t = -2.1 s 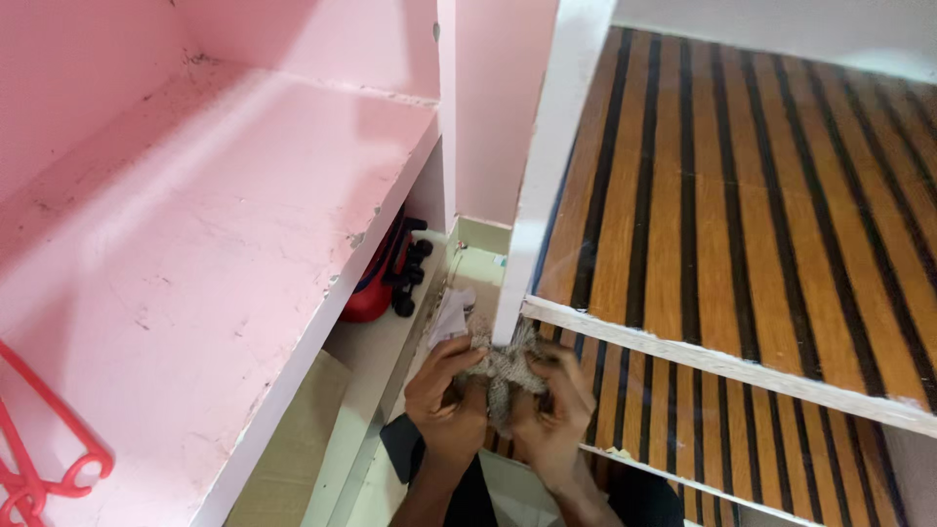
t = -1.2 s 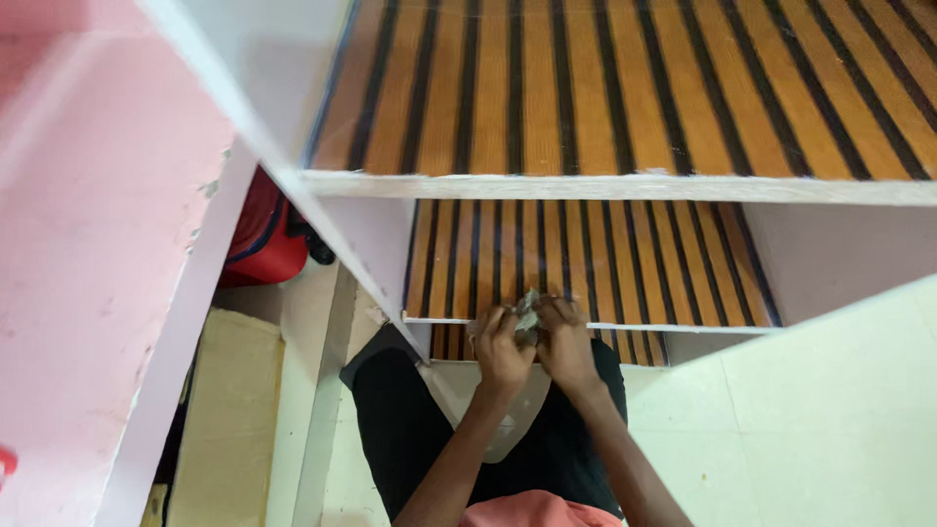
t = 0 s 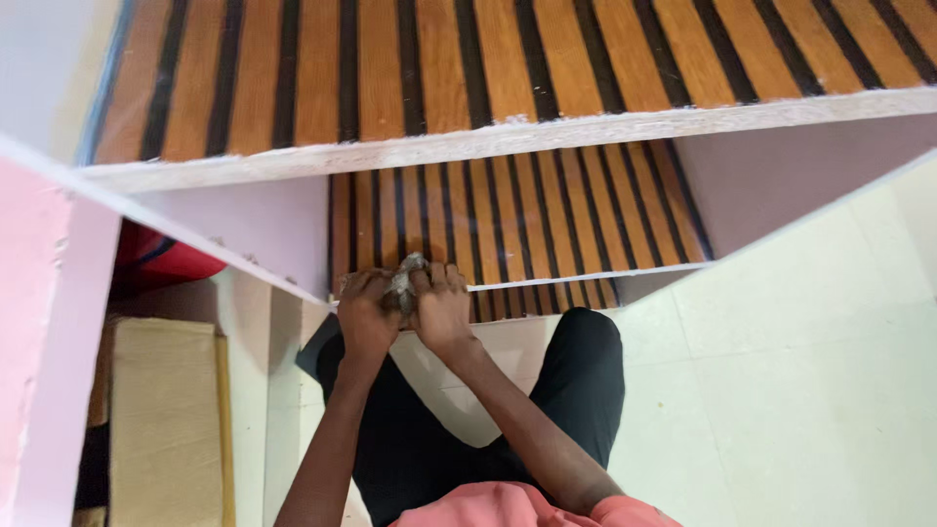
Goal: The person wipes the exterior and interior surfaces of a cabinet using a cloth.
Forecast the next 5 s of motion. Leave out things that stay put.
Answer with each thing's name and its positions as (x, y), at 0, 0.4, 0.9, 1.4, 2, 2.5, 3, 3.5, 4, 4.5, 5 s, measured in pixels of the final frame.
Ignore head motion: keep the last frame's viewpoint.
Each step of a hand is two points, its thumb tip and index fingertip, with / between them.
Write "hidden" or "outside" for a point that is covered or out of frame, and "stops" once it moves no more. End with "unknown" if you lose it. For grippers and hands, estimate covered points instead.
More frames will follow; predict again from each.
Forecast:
grey knitted cloth: (404, 284) (566, 268) (628, 268) (151, 140) (260, 170) (767, 170) (859, 154) (239, 274) (37, 221) hidden (50, 223)
left hand: (392, 297)/(392, 276) (569, 287)/(559, 257) (623, 288)/(627, 252) (143, 211)/(104, 153) (258, 210)/(264, 154) (713, 181)/(731, 149) (799, 182)/(813, 166) (231, 257)/(241, 261) outside unknown
right hand: (427, 305)/(422, 274) (576, 288)/(581, 262) (638, 279)/(640, 262) (213, 184)/(163, 100) (354, 237)/(303, 152) (825, 165)/(791, 106) (920, 137)/(893, 121) (277, 261)/(264, 254) (129, 205)/(145, 199) unknown

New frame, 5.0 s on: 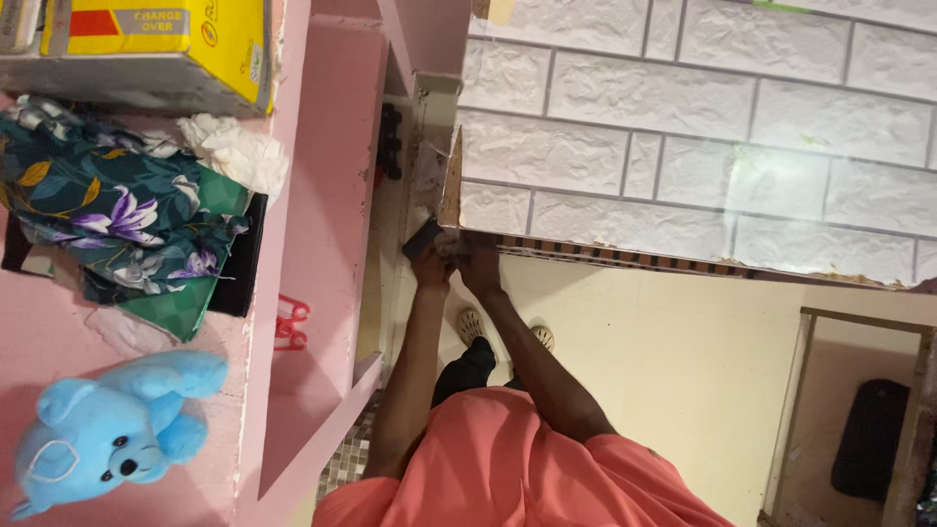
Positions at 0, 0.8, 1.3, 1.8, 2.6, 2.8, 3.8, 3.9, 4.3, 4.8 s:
grey knitted cloth: (451, 244) (450, 241) (499, 245) (596, 260) (902, 302) (905, 297) (898, 306) (869, 293) (779, 286) outside
left hand: (446, 239)/(447, 230) (440, 240)/(437, 225) (491, 256)/(491, 249) (591, 258)/(598, 238) (850, 294)/(848, 268) (879, 290)/(867, 263) (857, 294)/(847, 272) (828, 291)/(823, 271) (788, 272)/(785, 268) (897, 360)/(920, 352)
right hand: (456, 253)/(454, 235) (467, 250)/(461, 231) (508, 245)/(513, 233) (604, 256)/(611, 236) outside outside outside (914, 299)/(928, 288) (783, 285)/(789, 280) outside

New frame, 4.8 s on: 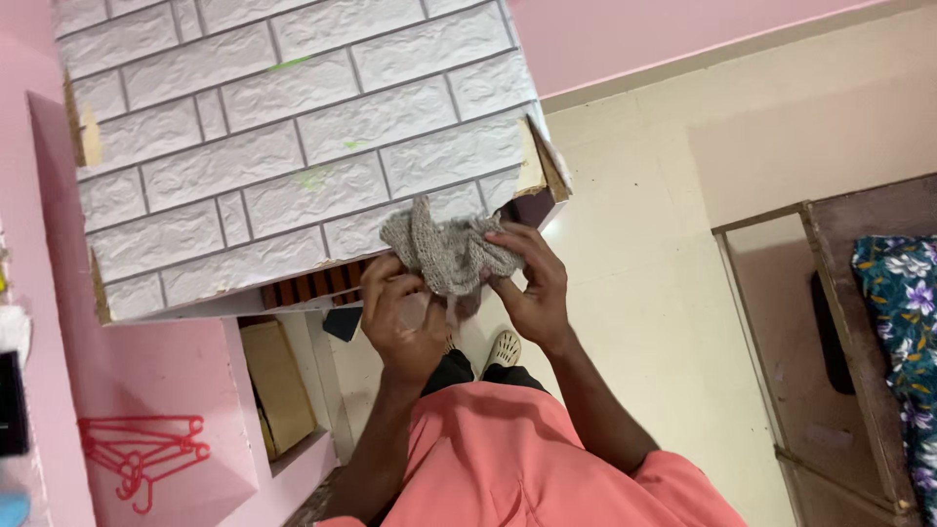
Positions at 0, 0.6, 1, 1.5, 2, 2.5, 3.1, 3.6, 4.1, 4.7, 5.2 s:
grey knitted cloth: (447, 250) (269, 207) (93, 284) (98, 264) (126, 240) (135, 157) (209, 145) (313, 226) (341, 232) (399, 188) (473, 64)
left hand: (435, 290)/(421, 280) (280, 247)/(264, 217) (84, 293)/(67, 269) (103, 300)/(83, 264) (130, 276)/(129, 245) (137, 173)/(138, 148) (205, 174)/(198, 141) (298, 257)/(300, 223) (326, 260)/(334, 227) (386, 221)/(389, 187) (457, 89)/(464, 47)
right hand: (484, 273)/(490, 240) (298, 244)/(298, 206) (115, 289)/(109, 262) (143, 288)/(107, 266) (151, 250)/(122, 231) (155, 177)/(138, 158) (256, 165)/(225, 144) (346, 247)/(326, 226) (373, 245)/(354, 228) (426, 209)/(416, 187) (504, 77)/(486, 54)

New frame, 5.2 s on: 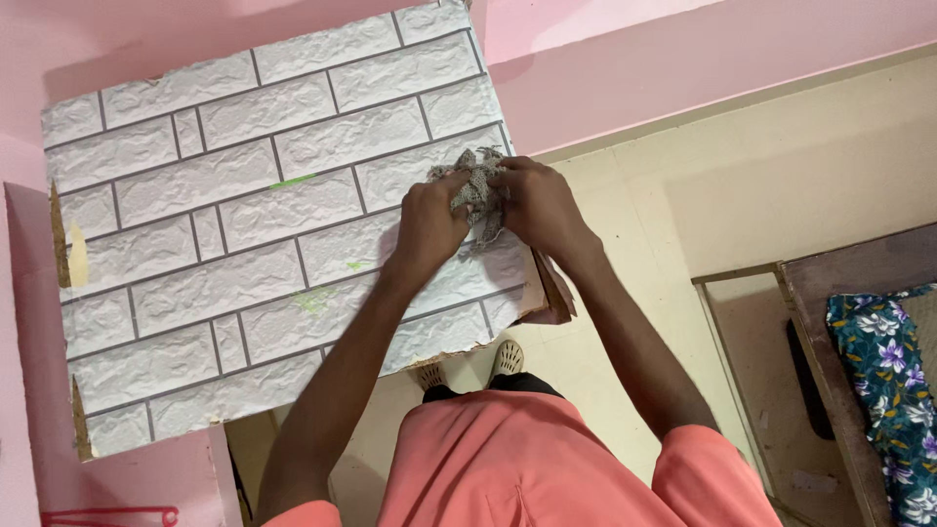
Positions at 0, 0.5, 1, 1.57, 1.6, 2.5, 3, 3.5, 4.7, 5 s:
grey knitted cloth: (477, 193) (489, 268) (470, 307) (373, 334) (366, 340) (163, 349) (83, 428) (60, 381) (60, 323) (56, 299)
left hand: (462, 215)/(468, 176) (471, 299)/(477, 262) (447, 333)/(463, 297) (353, 365)/(366, 327) (349, 377)/(362, 339) (152, 378)/(156, 336) (72, 465)/(80, 426) (56, 402)/(55, 365) (42, 343)/(54, 313) (42, 318)/(56, 289)
right hand: (509, 207)/(491, 186) (523, 288)/(505, 264) (507, 318)/(492, 301) (404, 357)/(391, 338) (403, 368)/(388, 347) (190, 360)/(173, 343) (108, 447)/(84, 434) (80, 404)/(61, 389) (82, 359)/(63, 338) (67, 331)/(54, 310)

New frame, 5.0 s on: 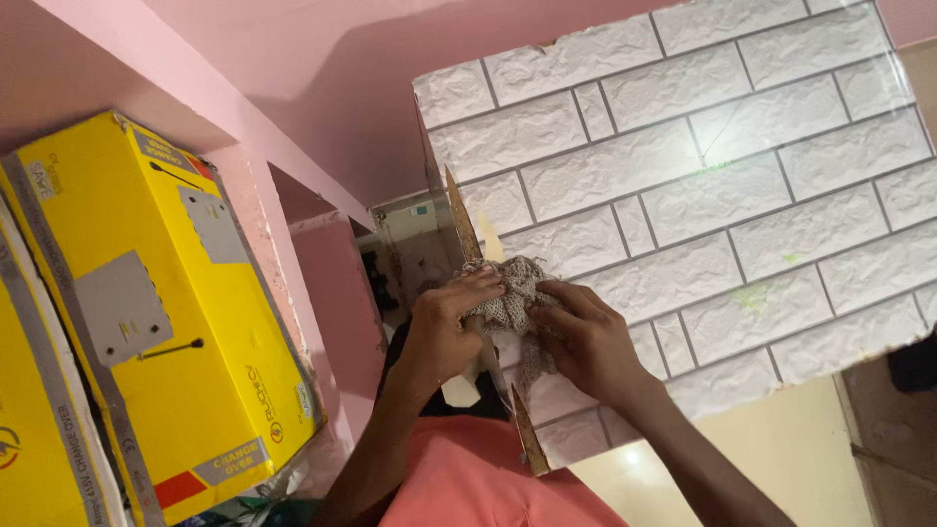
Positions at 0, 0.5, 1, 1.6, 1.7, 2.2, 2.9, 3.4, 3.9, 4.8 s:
grey knitted cloth: (508, 299) (496, 246) (483, 186) (472, 170) (474, 168) (540, 82) (574, 106) (515, 68) (617, 112) (678, 155)
left hand: (472, 319)/(502, 288) (468, 277)/(488, 249) (453, 205)/(472, 180) (433, 189)/(457, 174) (441, 174)/(466, 158) (494, 76)/(532, 58) (542, 91)/(577, 93) (486, 70)/(520, 65) (591, 106)/(628, 98) (653, 134)/(695, 140)
right hand: (541, 334)/(531, 312) (529, 274)/(520, 255) (502, 226)/(500, 202) (494, 198)/(491, 176) (490, 207)/(492, 182) (546, 121)/(558, 105) (571, 135)/(578, 133) (505, 121)/(515, 112) (610, 163)/(625, 150) (648, 181)/(672, 186)

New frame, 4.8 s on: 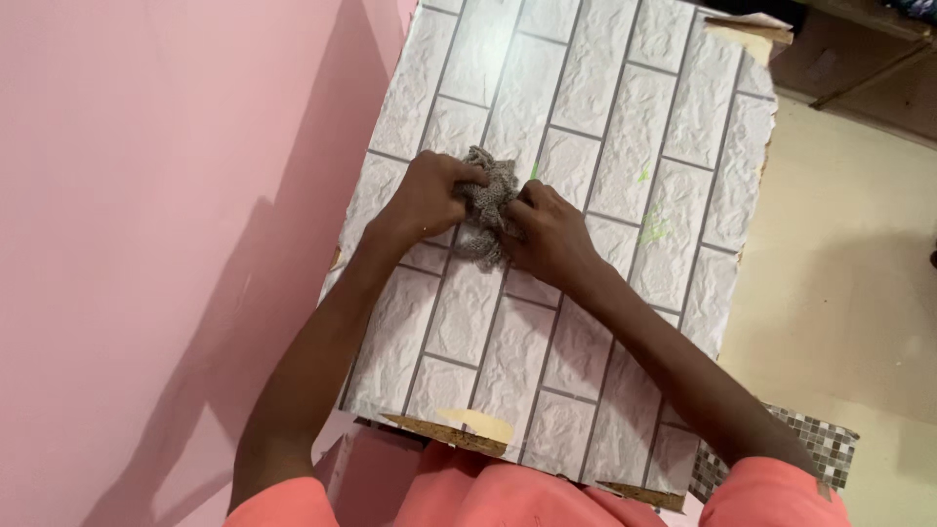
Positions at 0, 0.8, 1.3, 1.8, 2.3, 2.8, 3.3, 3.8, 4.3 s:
grey knitted cloth: (489, 202) (577, 257) (623, 349) (674, 397) (685, 382) (618, 234) (704, 391) (696, 474) (596, 406)
left hand: (458, 208)/(485, 180) (552, 267)/(565, 237) (612, 382)/(606, 354) (684, 422)/(666, 399) (689, 397)/(668, 385) (621, 260)/(600, 243) (707, 407)/(688, 404) (682, 478)/(660, 470) (576, 415)/(581, 416)
right hand: (493, 239)/(511, 224) (615, 276)/(606, 258) (668, 349)/(655, 343) (718, 373)/(699, 379) (719, 351)/(702, 355) (657, 209)/(631, 209) (737, 383)/(722, 372) (721, 482)/(698, 479) (560, 401)/(553, 393)

